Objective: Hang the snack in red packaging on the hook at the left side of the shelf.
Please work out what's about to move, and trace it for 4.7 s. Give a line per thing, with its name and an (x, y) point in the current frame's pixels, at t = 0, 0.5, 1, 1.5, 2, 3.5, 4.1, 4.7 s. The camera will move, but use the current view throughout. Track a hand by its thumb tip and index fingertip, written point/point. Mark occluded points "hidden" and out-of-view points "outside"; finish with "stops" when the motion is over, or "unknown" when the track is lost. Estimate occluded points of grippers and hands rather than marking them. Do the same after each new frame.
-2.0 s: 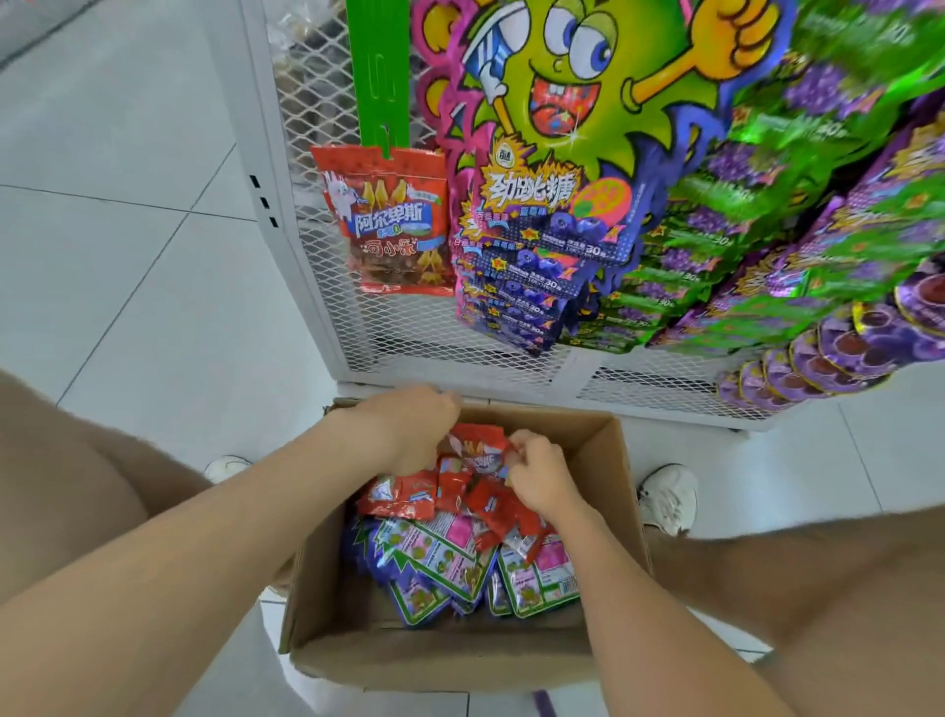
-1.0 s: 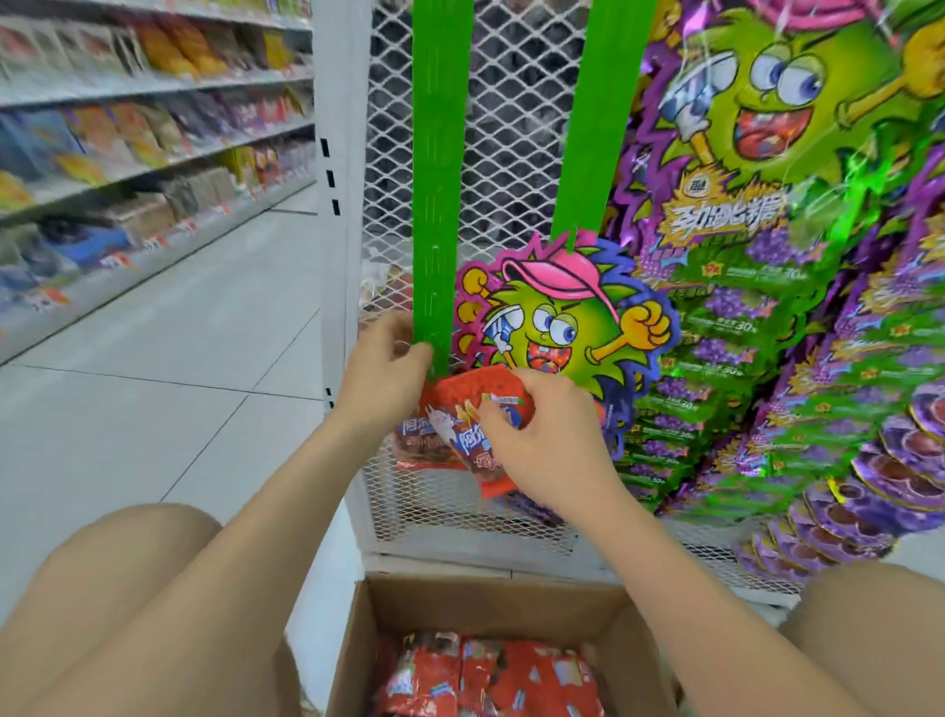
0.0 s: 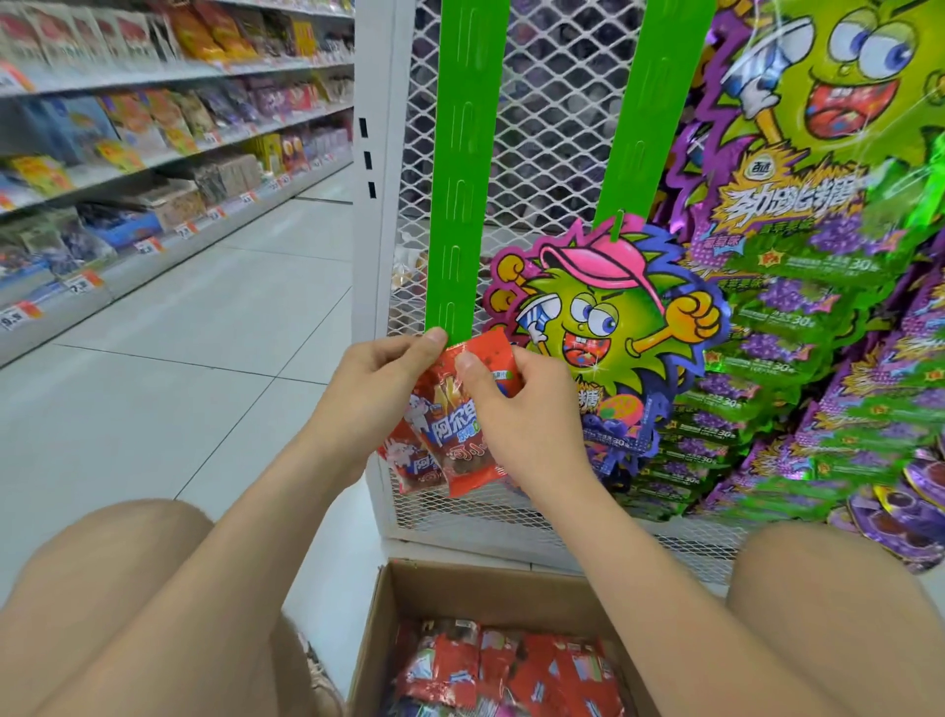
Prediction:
red snack packet: (464, 414) (455, 433) (498, 407) (478, 448) stops
red snack packet: hidden hidden hidden (546, 680) (526, 672) (488, 347) (475, 369) (470, 386)
left hand: (445, 329)/(462, 359) (440, 329)/(454, 376) (440, 416)/(448, 370) (490, 612)/(495, 616) (475, 602)/(482, 611) (461, 276)/(482, 303) (459, 278)/(469, 319) (455, 276)/(469, 319)
right hand: (465, 351)/(479, 390) (462, 364)/(486, 414) (501, 439)/(536, 458) (574, 693)/(583, 687) (542, 646)/(544, 657) (502, 282)/(518, 336) (484, 303)/(500, 350) (498, 317)/(514, 354)

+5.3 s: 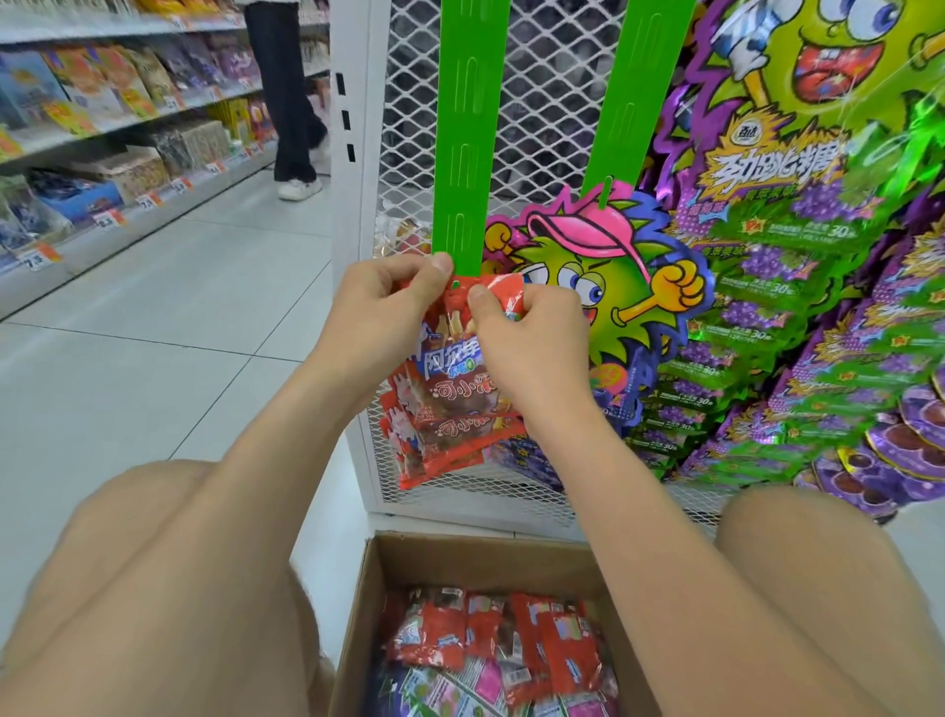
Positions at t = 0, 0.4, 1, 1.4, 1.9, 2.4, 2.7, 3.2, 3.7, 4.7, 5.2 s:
red snack packet: (465, 355) (477, 348) (458, 377) stops
red snack packet: hidden hidden (566, 642) (543, 626) (534, 533) (525, 403) (499, 273) (475, 273) (471, 292) (448, 280) (448, 280)
left hand: (445, 251)/(455, 296) (456, 344)/(445, 282) (501, 576)/(495, 576) (502, 571)/(501, 579) (517, 485)/(504, 490) (501, 336)/(501, 340) (422, 221)/(431, 183) (452, 192)/(472, 226) (438, 198)/(468, 238) (447, 539)/(452, 543) (414, 564)/(412, 580)
right hand: (479, 288)/(507, 342) (497, 350)/(526, 379) (588, 633)/(596, 625) (563, 628)/(567, 634) (564, 486)/(551, 484) (567, 353)/(569, 390) (532, 204)/(529, 244) (495, 203)/(520, 258) (493, 215)/(493, 260) (502, 568)/(502, 589) (478, 663)/(465, 634)

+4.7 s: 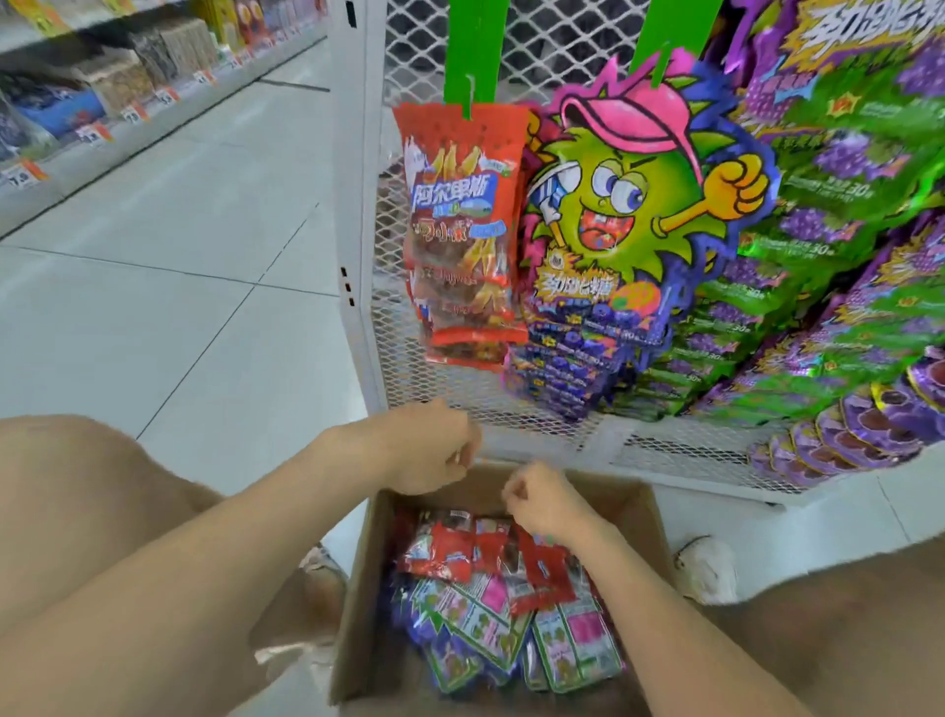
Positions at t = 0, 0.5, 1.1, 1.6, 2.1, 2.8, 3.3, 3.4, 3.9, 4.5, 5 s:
red snack packet: (440, 547) (440, 540) (485, 461) (574, 275) outside (490, 97) (479, 91) stops
red snack packet: hidden hidden hidden hidden hidden hidden hidden (544, 555) (548, 539) (518, 478) (521, 246)
left hand: (460, 464)/(464, 467) (425, 487)/(423, 502) (461, 421)/(452, 420) (469, 225)/(476, 187) outside/(483, 9) (472, 31)/(473, 44) (496, 380)/(506, 374) (495, 432)/(501, 434) (484, 499)/(476, 507) (493, 419)/(487, 426) (414, 95)/(435, 53)
right hand: (512, 494)/(511, 513) (485, 579)/(473, 553) (514, 416)/(510, 411) (605, 245)/(588, 257) outside/(586, 19) (530, 55)/(539, 116) (531, 445)/(520, 448) (543, 507)/(534, 511) (553, 565)/(547, 566) (522, 447)/(532, 458) (592, 147)/(572, 168)

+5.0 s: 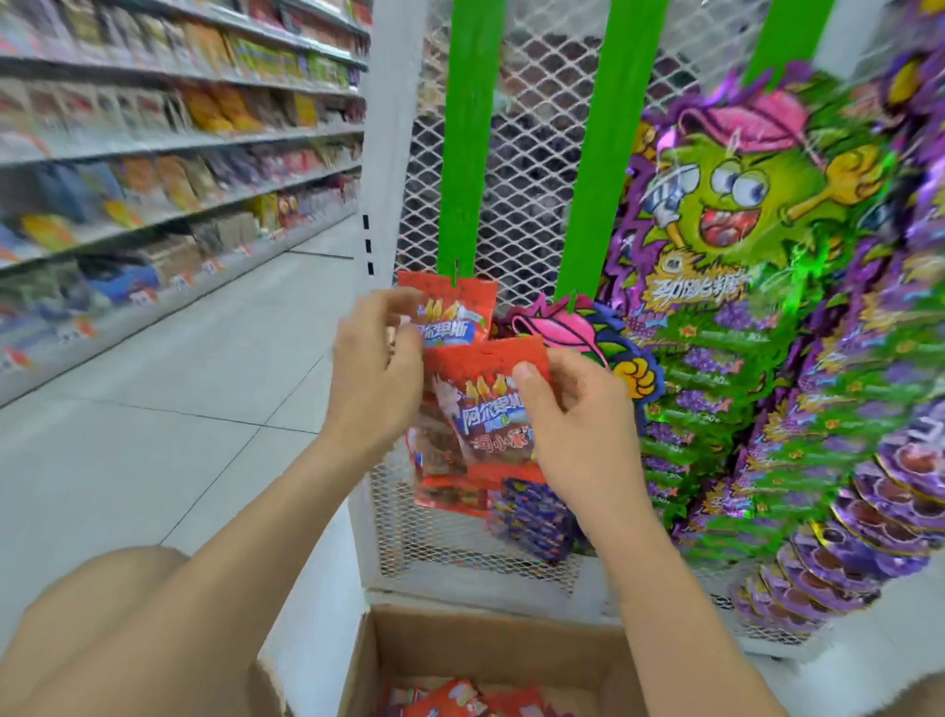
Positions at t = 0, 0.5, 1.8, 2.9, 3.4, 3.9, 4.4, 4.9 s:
red snack packet: (490, 409) (478, 266) (451, 352) stops
red snack packet: (451, 700) (451, 700) (451, 700) (486, 581) (502, 368) (471, 204) (468, 251) (469, 269)
left hand: (407, 327)/(422, 302) (452, 194)/(470, 226) (456, 632)/(456, 643) (456, 566)/(439, 571) (462, 288)/(465, 264) (461, 135)/(462, 161) (452, 183)/(463, 194) (465, 519)/(474, 515)
right hand: (521, 364)/(512, 372) (504, 198)/(509, 240) outside (512, 614)/(509, 567) (516, 317)/(519, 343) (485, 141)/(499, 188) (483, 195)/(503, 236) (512, 535)/(512, 554)

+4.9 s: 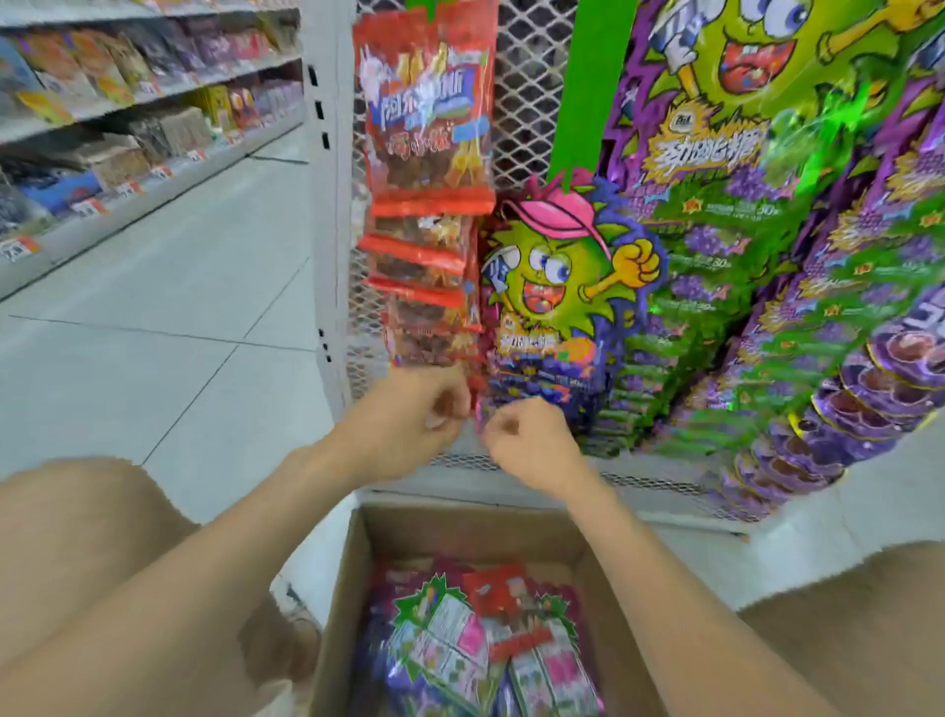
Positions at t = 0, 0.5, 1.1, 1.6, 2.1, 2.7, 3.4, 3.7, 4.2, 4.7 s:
red snack packet: (506, 611) (498, 600) (479, 535) (470, 424) (466, 45) outside (431, 37) stops
left hand: (446, 421)/(455, 417) (453, 572)/(444, 572) (456, 539)/(438, 510) (441, 384)/(453, 390) outside outside (456, 217)/(458, 197) (468, 510)/(472, 512) (442, 652)/(388, 606) (402, 633)/(390, 605)
right hand: (495, 437)/(495, 455) (504, 676)/(497, 614) (504, 555)/(489, 541) (496, 397)/(493, 400) outside/(498, 21) outside (540, 161)/(530, 123) (527, 497)/(520, 509) (540, 610)/(542, 625) (527, 635)/(527, 641)

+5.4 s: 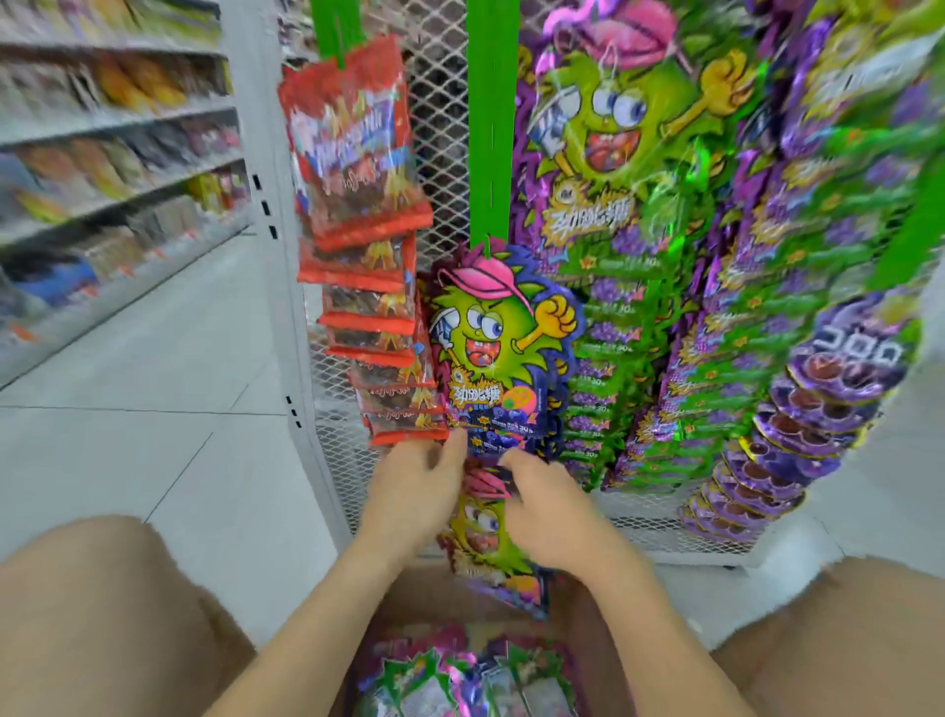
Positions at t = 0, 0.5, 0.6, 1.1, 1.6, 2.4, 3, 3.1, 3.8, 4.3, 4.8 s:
blue candy pouch with green cartoon monster: (490, 540) (526, 319) (521, 309) (513, 295) (507, 314) (501, 348) stops
blue candy pouch with green cartoon monster: hidden hidden hidden hidden hidden (527, 691) (483, 630) (473, 603) (506, 356) (532, 218) (508, 250)
left hand: (460, 432)/(452, 483) (473, 196)/(485, 176) (478, 180)/(496, 186) (500, 159)/(521, 188) (475, 239)/(477, 181) (458, 633)/(457, 644) (434, 589)/(425, 571) (429, 563)/(429, 559) (471, 271)/(489, 213) (508, 65)/(501, 121) (502, 116)/(517, 156)
right hand: (505, 493)/(501, 479) (538, 218)/(550, 223) (531, 194)/(546, 211) (536, 173)/(560, 202) (553, 238)/(567, 202) outside/(531, 674) (492, 617)/(492, 608) (493, 604)/(487, 583) (539, 276)/(542, 287) (523, 86)/(544, 135) (522, 129)/(553, 171)

